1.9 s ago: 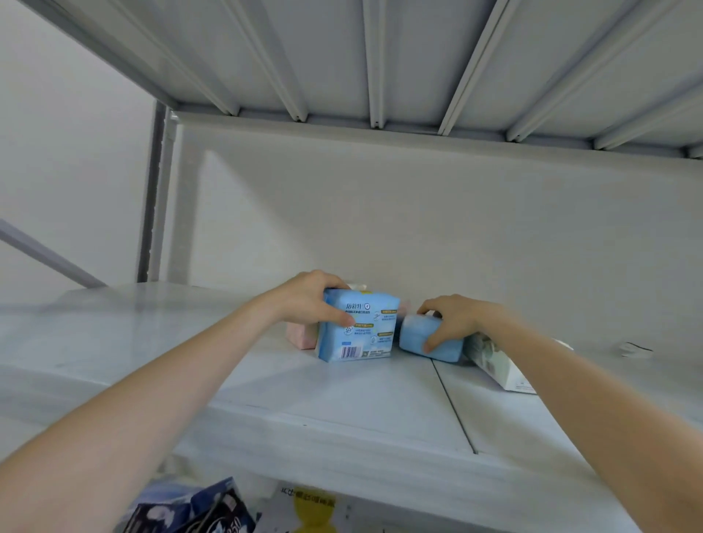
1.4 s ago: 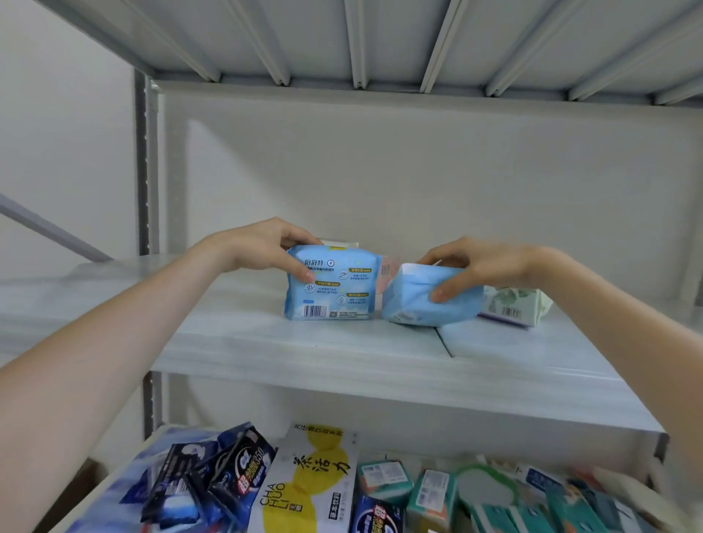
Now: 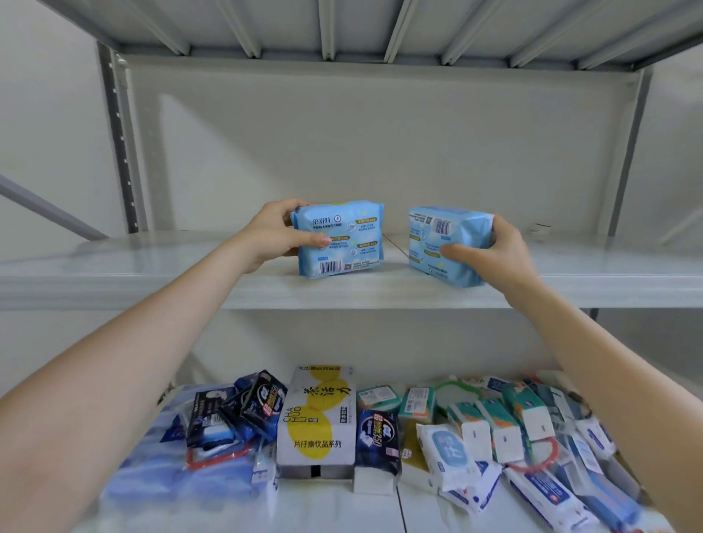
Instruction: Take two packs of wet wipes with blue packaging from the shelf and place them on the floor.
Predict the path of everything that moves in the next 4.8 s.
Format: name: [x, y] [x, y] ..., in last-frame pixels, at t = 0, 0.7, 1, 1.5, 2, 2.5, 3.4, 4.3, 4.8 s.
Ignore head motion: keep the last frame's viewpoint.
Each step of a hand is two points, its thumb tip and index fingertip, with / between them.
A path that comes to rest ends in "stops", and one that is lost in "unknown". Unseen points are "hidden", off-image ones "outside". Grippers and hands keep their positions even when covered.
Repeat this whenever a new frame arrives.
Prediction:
blue wet wipes pack: [339, 238] [373, 371] outside outside outside outside outside outside outside
blue wet wipes pack: [449, 245] [553, 385] outside outside outside outside outside outside outside
left hand: [327, 244]/[324, 215] [350, 389]/[337, 339] outside outside outside outside outside outside outside
right hand: [442, 247]/[461, 224] [551, 385]/[572, 347] outside outside outside outside outside outside outside

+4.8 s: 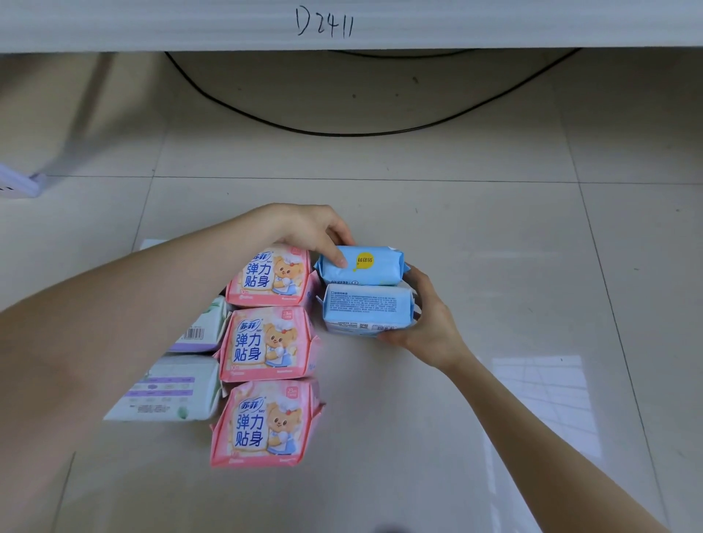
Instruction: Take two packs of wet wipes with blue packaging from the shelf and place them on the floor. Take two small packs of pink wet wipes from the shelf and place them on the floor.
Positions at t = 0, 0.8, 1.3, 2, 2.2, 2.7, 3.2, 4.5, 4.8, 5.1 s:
left hand: [346, 263]/[354, 250] [283, 307]/[280, 246] unknown
right hand: [380, 334]/[399, 270] [425, 390]/[452, 289] unknown

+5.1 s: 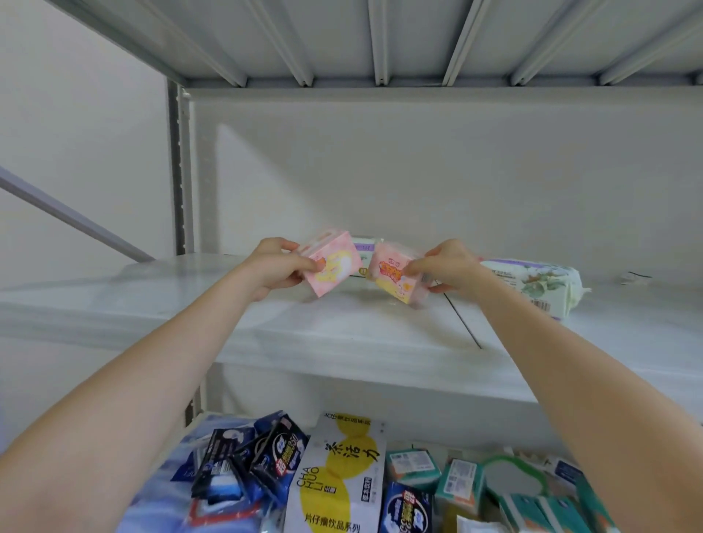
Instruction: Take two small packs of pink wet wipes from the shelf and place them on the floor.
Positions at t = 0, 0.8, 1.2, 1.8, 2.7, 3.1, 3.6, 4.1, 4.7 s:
small pink wet wipes pack: [331, 263] [300, 400] outside outside outside outside outside outside outside
small pink wet wipes pack: [400, 273] [476, 392] outside hidden outside outside outside outside outside
left hand: [321, 269]/[302, 250] [266, 445]/[264, 371] outside unknown
right hand: [406, 274]/[415, 275] [492, 413]/[519, 398] outside unknown

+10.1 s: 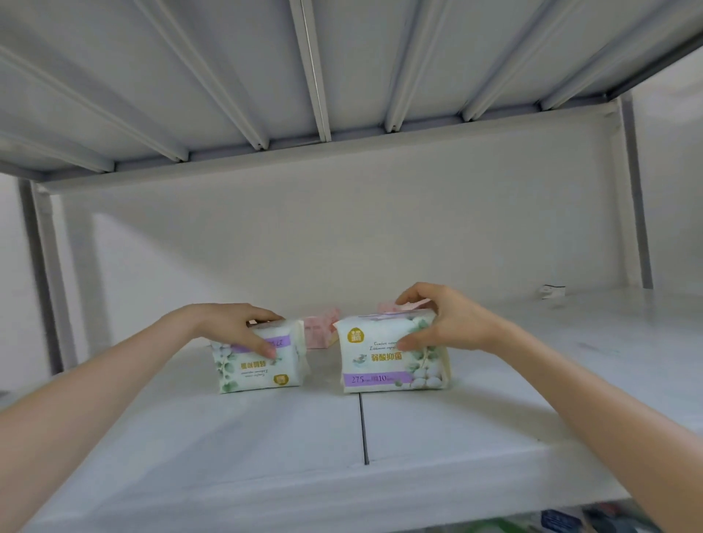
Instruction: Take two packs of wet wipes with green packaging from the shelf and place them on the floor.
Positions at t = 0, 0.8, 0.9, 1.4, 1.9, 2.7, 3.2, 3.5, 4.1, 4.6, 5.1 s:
pale green wet wipes pack with purple stripe: [259, 356] [224, 394] [213, 394] outside hidden hidden hidden hidden hidden hidden hidden
pale green wet wipes pack with purple stripe: [392, 353] [394, 369] [399, 372] [482, 446] hidden hidden hidden hidden hidden hidden hidden
left hand: [277, 354]/[288, 328] [240, 400]/[246, 348] [233, 396]/[234, 345] outside/[155, 408] unknown
right hand: [396, 344]/[396, 305] [405, 378]/[431, 337] [413, 385]/[441, 338] [511, 492]/[543, 387] unknown

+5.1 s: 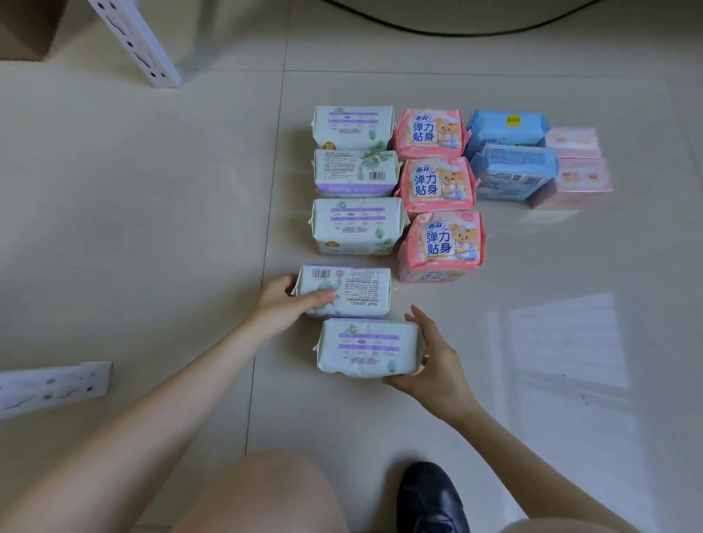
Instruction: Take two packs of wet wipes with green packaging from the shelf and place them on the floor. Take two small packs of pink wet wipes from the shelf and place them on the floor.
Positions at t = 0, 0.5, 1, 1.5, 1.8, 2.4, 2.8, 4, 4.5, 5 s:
pale green wet wipes pack with purple stripe: [344, 291] [346, 271] [345, 270] [347, 259] [347, 259] [347, 259] [347, 259] hidden hidden hidden
pale green wet wipes pack with purple stripe: [369, 347] [350, 325] [348, 325] [347, 324] [347, 324] [347, 324] [347, 324] hidden hidden hidden
left hand: [334, 297]/[327, 285] [340, 273]/[335, 266] [338, 270]/[334, 274] [291, 302]/[267, 266] [265, 349]/[249, 272] unknown
right hand: [378, 380]/[406, 309] [365, 351]/[383, 297] [362, 350]/[381, 301] [394, 353]/[420, 284] [415, 397]/[441, 298] unknown

